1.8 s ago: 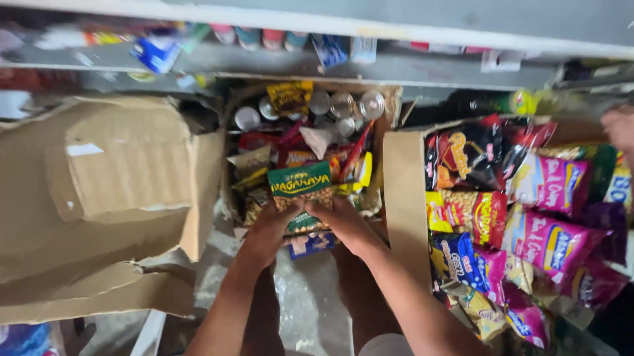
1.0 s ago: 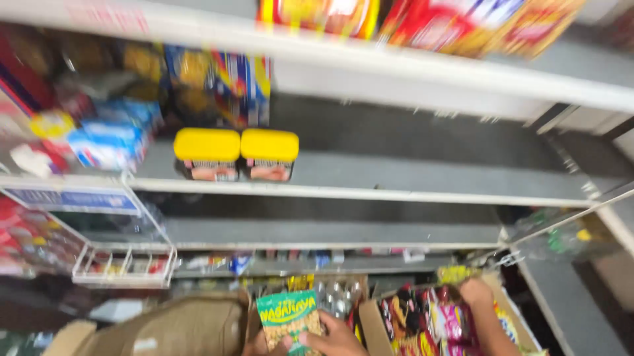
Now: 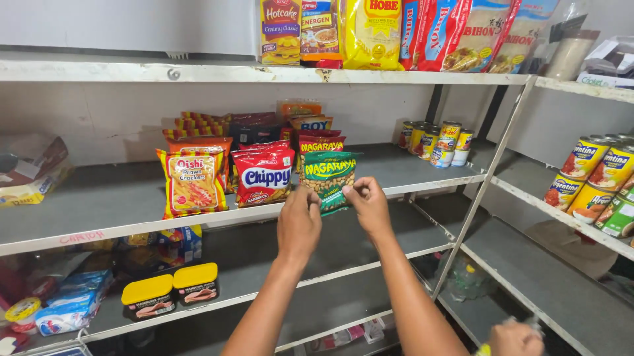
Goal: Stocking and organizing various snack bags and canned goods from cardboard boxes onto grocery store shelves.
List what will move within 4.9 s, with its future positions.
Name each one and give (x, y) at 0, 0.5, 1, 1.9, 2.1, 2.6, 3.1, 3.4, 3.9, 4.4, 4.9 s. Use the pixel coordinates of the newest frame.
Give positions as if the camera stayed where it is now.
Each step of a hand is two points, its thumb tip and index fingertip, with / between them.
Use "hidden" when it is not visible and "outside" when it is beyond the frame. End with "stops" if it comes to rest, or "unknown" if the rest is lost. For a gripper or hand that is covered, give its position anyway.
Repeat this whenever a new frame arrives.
green Nagaraya nut bag: (329, 180) (333, 159) (328, 163) (324, 170) stops
left hand: (315, 202)/(309, 197) (317, 184)/(320, 170) (320, 191)/(316, 176) (329, 259)/(330, 246) (314, 340)/(312, 329) outside outside outside outside outside outside
right hand: (346, 190)/(353, 186) (347, 169)/(348, 165) (345, 173)/(346, 168) (353, 204)/(353, 198) (328, 301)/(326, 292) outside outside outside outside outside outside

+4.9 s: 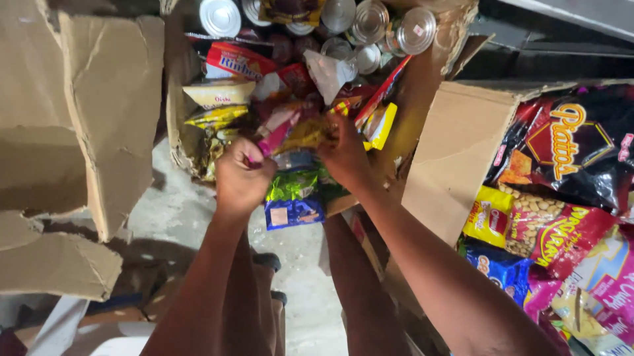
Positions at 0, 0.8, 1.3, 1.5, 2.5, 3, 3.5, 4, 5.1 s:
pink Magic chips bag: (276, 131) (313, 265) outside hidden hidden hidden hidden hidden hidden
maroon Nova chips bag: (305, 127) (296, 104) stops
left hand: (267, 160)/(259, 160) (306, 252)/(298, 241) outside/(327, 342) outside unknown
right hand: (320, 145)/(328, 117) (326, 249)/(319, 249) (453, 315)/(440, 297) outside unknown

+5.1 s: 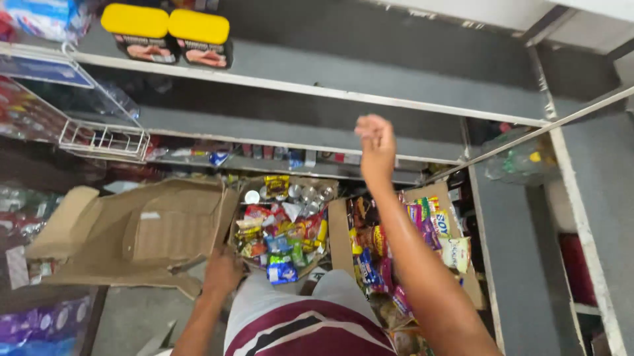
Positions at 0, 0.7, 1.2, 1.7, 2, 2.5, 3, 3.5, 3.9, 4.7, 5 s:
maroon Nova chips bag: (281, 228) (281, 228) (281, 228) (281, 228) (281, 228) (282, 225) (270, 242) (281, 249) (328, 207) outside outside
blue and green snack packet: (281, 269) (281, 269) (281, 269) (286, 264) (295, 255) (294, 265) stops
left hand: (240, 263)/(232, 251) (235, 292)/(231, 289) (253, 258)/(253, 256) (255, 239)/(255, 227) (257, 244)/(256, 239) (264, 233)/(259, 224) (264, 229)/(263, 227) (268, 237)/(267, 229) (313, 198)/(308, 194) outside outside
right hand: (364, 137)/(367, 121) (298, 278)/(298, 278) (283, 255)/(291, 243) (284, 243)/(288, 242) (294, 233)/(296, 226) (283, 225)/(283, 224) (284, 236)/(288, 232) (292, 238)/(293, 234) (347, 202)/(348, 195) outside outside

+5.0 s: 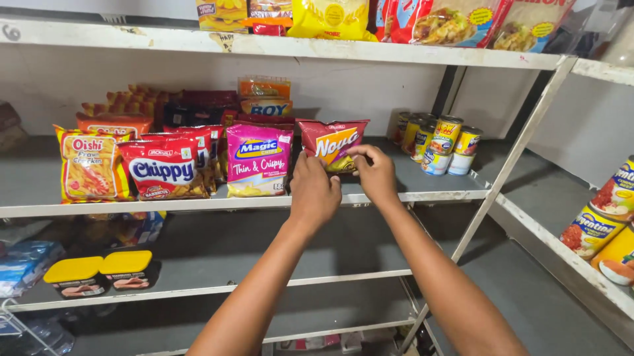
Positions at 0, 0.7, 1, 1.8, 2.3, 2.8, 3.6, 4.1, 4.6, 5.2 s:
maroon Nova chips bag: (333, 145) (318, 119) (314, 118) (313, 118) (316, 117) hidden hidden hidden hidden hidden
left hand: (336, 179)/(318, 159) (338, 158)/(313, 136) (333, 153)/(305, 129) (323, 157)/(303, 124) (343, 154)/(334, 135) outside/(265, 349) outside outside outside outside
right hand: (356, 156)/(350, 152) (334, 136)/(330, 128) (337, 135)/(329, 126) (328, 138)/(330, 131) (348, 120)/(346, 117) (284, 339)/(283, 332) outside outside outside outside

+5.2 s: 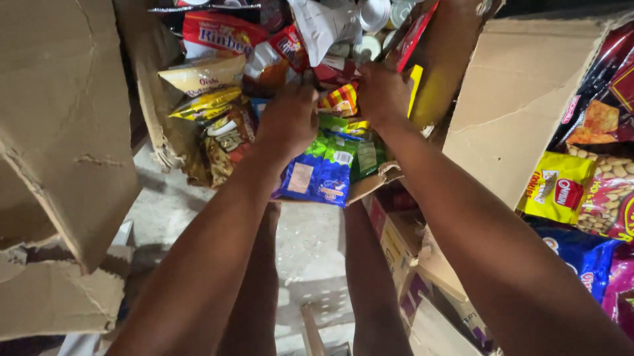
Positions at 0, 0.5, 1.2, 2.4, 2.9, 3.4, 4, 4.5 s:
maroon Nova chips bag: (338, 72) (348, 142) (532, 311) hidden hidden hidden hidden hidden
left hand: (312, 112)/(310, 93) (339, 154)/(299, 91) (435, 316)/(387, 222) unknown
right hand: (363, 85)/(358, 71) (392, 118)/(386, 116) (591, 350)/(531, 243) unknown

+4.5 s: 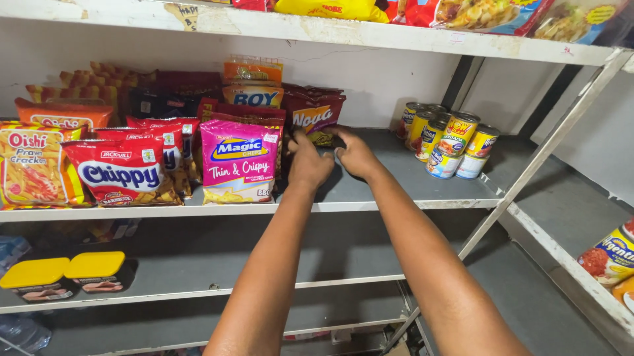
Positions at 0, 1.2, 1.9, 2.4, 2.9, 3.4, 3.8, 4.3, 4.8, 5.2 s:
left hand: (331, 156)/(297, 127) (331, 156)/(295, 125) (330, 153)/(312, 139) outside/(260, 352) outside outside outside outside outside outside
right hand: (336, 151)/(326, 129) (340, 151)/(326, 133) (356, 137)/(350, 132) (305, 318)/(305, 319) outside outside outside outside outside outside

